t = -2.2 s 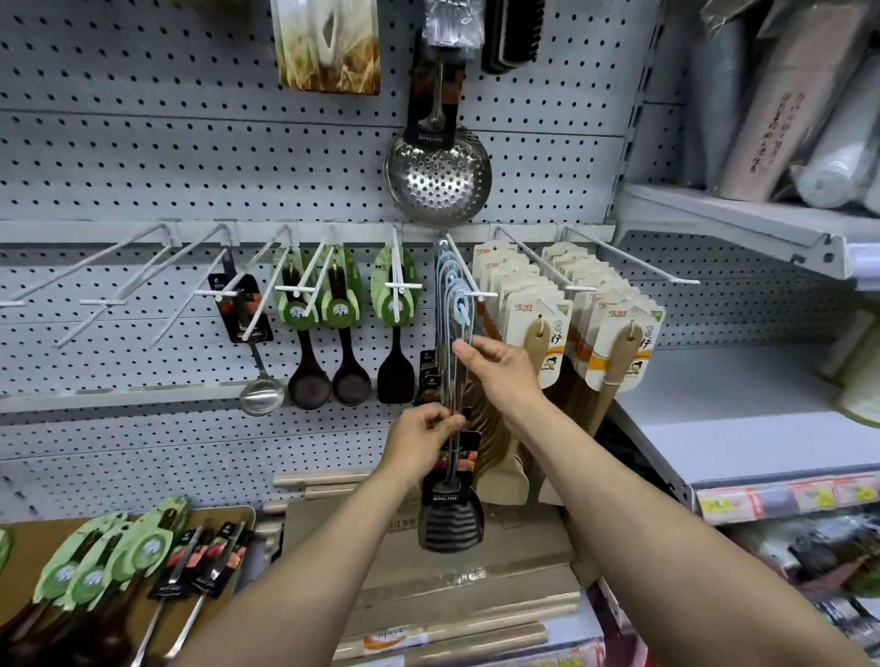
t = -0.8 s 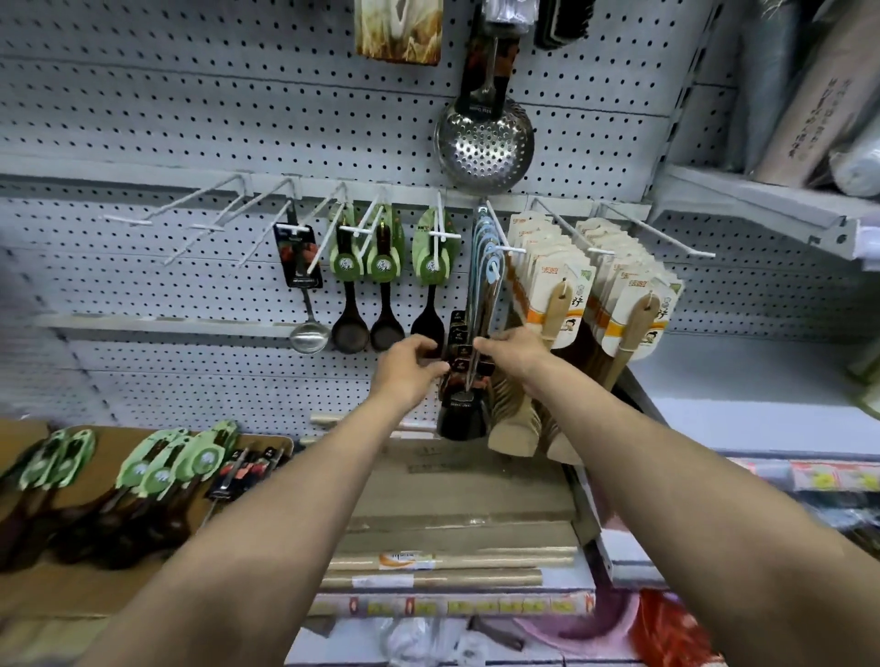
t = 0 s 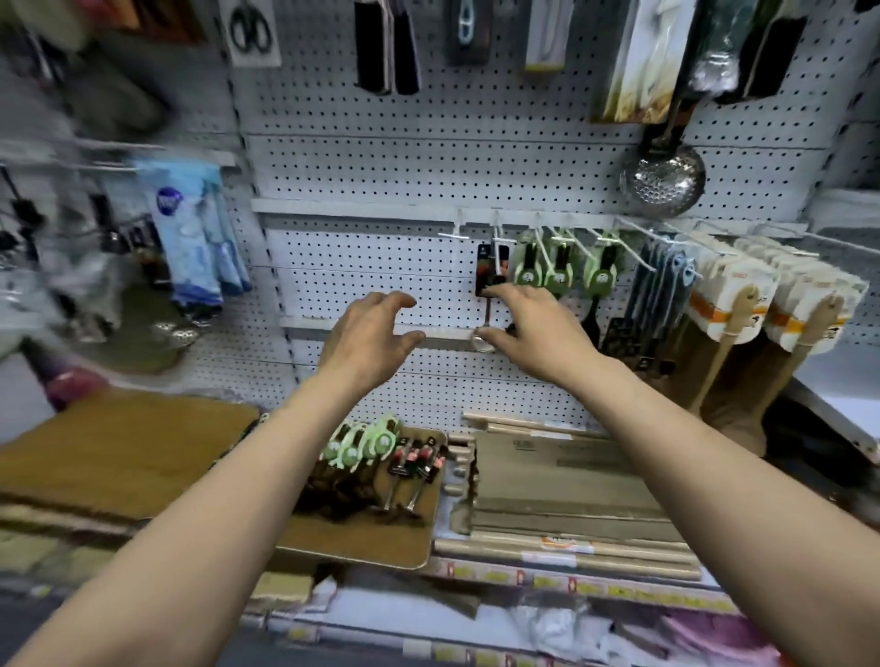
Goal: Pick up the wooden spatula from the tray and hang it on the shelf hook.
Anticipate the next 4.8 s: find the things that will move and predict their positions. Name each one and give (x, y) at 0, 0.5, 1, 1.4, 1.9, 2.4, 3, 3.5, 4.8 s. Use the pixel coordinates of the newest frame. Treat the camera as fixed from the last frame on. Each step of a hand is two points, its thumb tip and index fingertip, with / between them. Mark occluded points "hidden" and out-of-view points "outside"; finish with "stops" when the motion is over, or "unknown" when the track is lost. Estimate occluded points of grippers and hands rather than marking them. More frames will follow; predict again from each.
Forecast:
dark wooden spatula with green card: (270, 463) (270, 463) (270, 463) (270, 463) (270, 459) (275, 433) (304, 432) (307, 434) (381, 403)
dark wooden spatula with green card: (253, 463) (253, 463) (253, 463) (253, 463) (253, 463) (252, 462) (261, 478) (267, 487) (306, 433)
left hand: (422, 333)/(412, 301) (251, 357)/(242, 324) (231, 382)/(228, 367) (247, 437)/(243, 432) (241, 454)/(240, 449) (249, 446)/(249, 446) (266, 465)/(262, 471) (270, 469)/(255, 466) (300, 404)/(307, 411)
right hand: (477, 331)/(485, 289) (293, 354)/(307, 317) (270, 375)/(283, 361) (274, 421)/(290, 423) (261, 453)/(277, 458) (270, 436)/(277, 431) (299, 435)/(306, 432) (303, 439)/(308, 436) (383, 392)/(384, 393)

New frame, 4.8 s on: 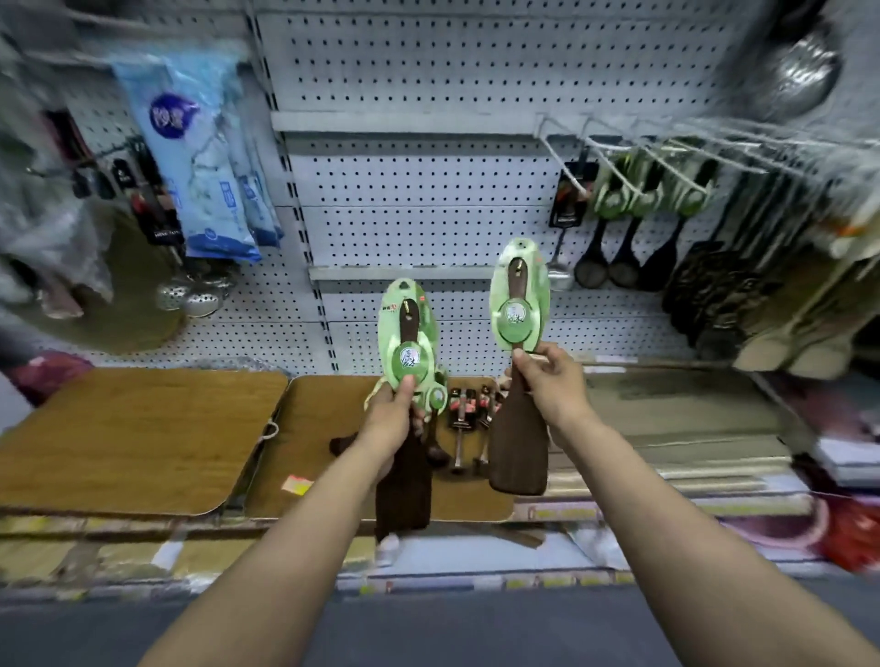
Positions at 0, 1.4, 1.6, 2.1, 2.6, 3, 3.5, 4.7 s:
dark wooden spatula with green card: (518, 367) (790, 287) (785, 291) (724, 256) (702, 236) (711, 228) (781, 189) hidden
dark wooden spatula with green card: (406, 407) (696, 323) (687, 317) (667, 303) (653, 296) (675, 304) (735, 299) (711, 259)
left hand: (410, 377)/(418, 384) (727, 304)/(722, 296) (715, 299)/(709, 293) (693, 286)/(684, 280) (673, 278)/(672, 272) (700, 287)/(694, 279) (760, 288)/(753, 284) (728, 248)/(727, 246)
right hand: (514, 353)/(518, 354) (786, 277)/(777, 289) (783, 281)/(767, 292) (726, 249)/(713, 255) (703, 230)/(694, 236) (717, 236)/(698, 248) (774, 243)/(770, 245) (743, 205)/(730, 223)

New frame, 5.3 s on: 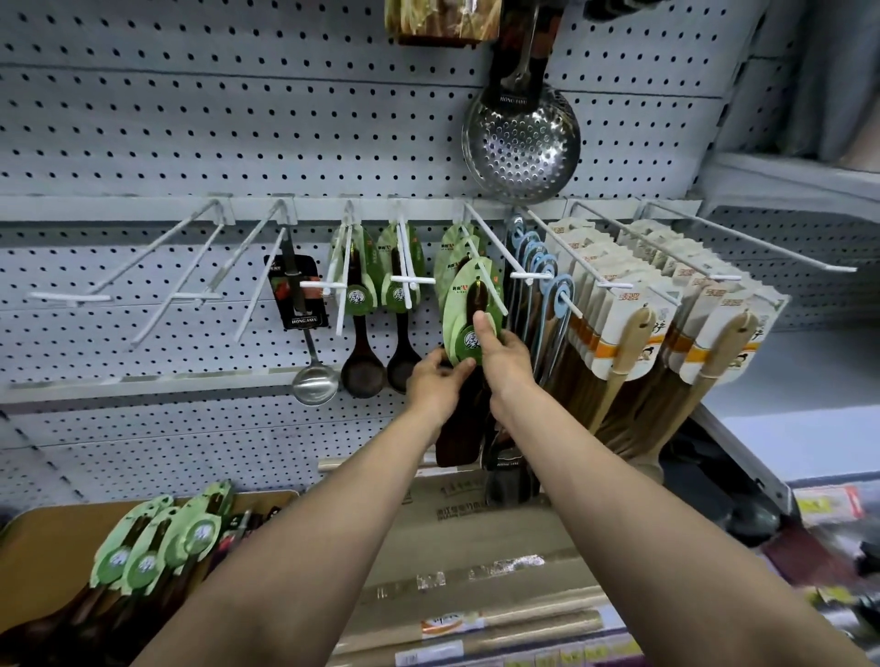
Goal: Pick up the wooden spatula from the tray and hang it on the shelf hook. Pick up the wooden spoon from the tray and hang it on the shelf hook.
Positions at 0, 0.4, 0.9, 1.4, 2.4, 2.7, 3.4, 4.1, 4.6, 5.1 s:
dark wooden spoon with green card: (188, 561) (188, 561) (188, 561) (188, 561) (188, 561) (192, 559) (199, 553) (219, 555) (202, 562) (151, 615)
dark wooden spoon with green card: hidden hidden hidden hidden (166, 571) (166, 571) (166, 571) (177, 574) (150, 575) (31, 628)
left hand: (472, 359)/(469, 358) (415, 394)/(394, 370) (82, 464)/(72, 394) outside (99, 545)/(100, 532) (120, 552)/(119, 543) (131, 553)/(127, 547) (191, 548)/(163, 536) (164, 554)/(152, 544) (62, 587)/(75, 555)
right hand: (476, 314)/(477, 327) (435, 368)/(457, 368) (161, 441)/(186, 355) outside (161, 537)/(190, 536) (181, 537)/(217, 533) (185, 530)/(221, 521) (215, 530)/(223, 523) (193, 525)/(214, 522) (141, 568)/(179, 545)

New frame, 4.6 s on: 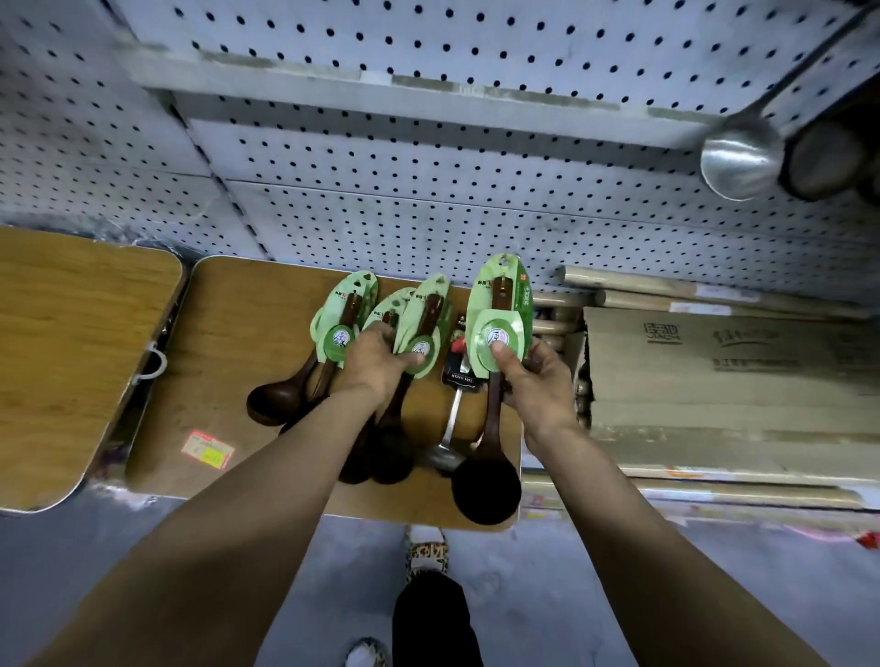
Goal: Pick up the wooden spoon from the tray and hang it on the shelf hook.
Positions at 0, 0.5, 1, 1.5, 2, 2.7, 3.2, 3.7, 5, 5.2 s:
dark wooden spoon with green card: (495, 385) (668, 545) outside outside outside outside outside outside hidden hidden
dark wooden spoon with green card: (407, 375) (504, 533) outside outside outside outside outside outside outside outside
left hand: (422, 356)/(397, 339) (556, 493)/(501, 418) outside outside outside outside outside outside outside outside
right hand: (488, 342)/(498, 338) (689, 492)/(694, 444) outside outside outside outside outside outside outside outside

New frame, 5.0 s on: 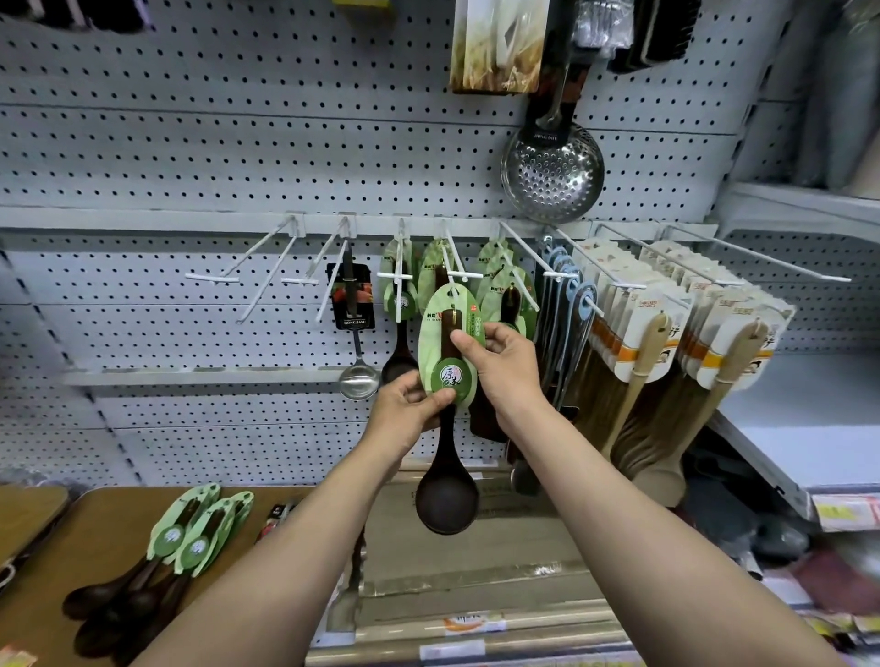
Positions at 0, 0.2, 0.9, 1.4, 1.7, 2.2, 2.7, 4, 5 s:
dark wooden spoon with green card: (448, 407) (443, 388) (445, 361) (440, 354) (437, 351) stops
dark wooden spoon with green card: (184, 575) (184, 575) (184, 575) (184, 575) (184, 575) (184, 575) (184, 575) (188, 567) (223, 554)
dark wooden spoon with green card: hidden hidden hidden hidden hidden hidden hidden (160, 560) (194, 550)
left hand: (453, 394)/(449, 375) (448, 375)/(444, 361) (445, 345)/(438, 332) (430, 358)/(409, 347) (332, 398)/(317, 372) outside outside (150, 544)/(144, 537) (206, 548)/(188, 537)
right hand: (454, 336)/(462, 330) (450, 323)/(461, 319) (446, 296)/(462, 305) (439, 323)/(467, 326) (371, 380)/(409, 366) (46, 424)/(91, 367) outside/(17, 410) (183, 544)/(223, 551) (236, 530)/(241, 524)

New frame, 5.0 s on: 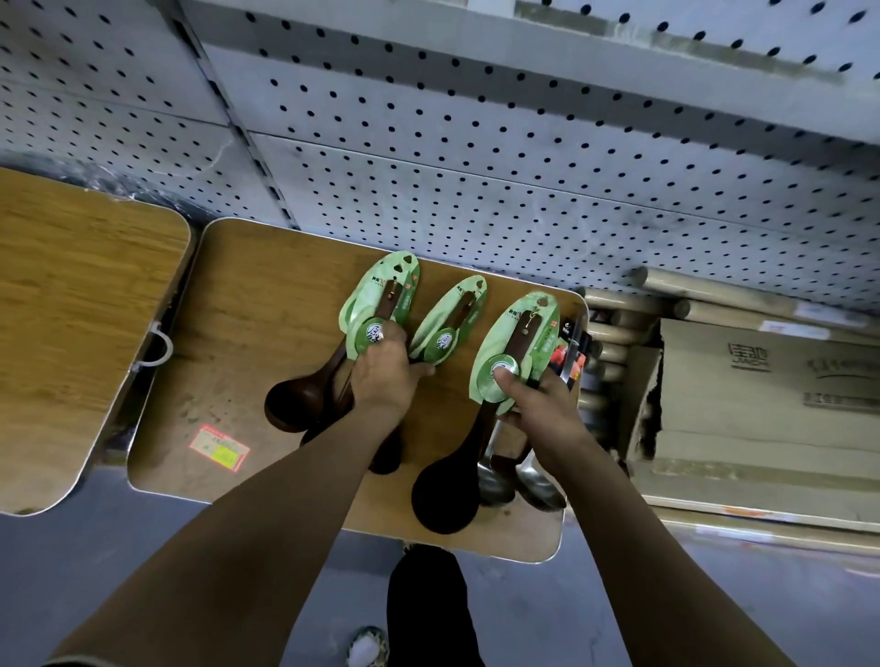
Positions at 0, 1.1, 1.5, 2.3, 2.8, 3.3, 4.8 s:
dark wooden spoon with green card: (490, 408) outside outside outside outside outside outside
dark wooden spoon with green card: (419, 369) outside hidden hidden hidden hidden hidden
left hand: (432, 367)/(400, 341) outside unknown

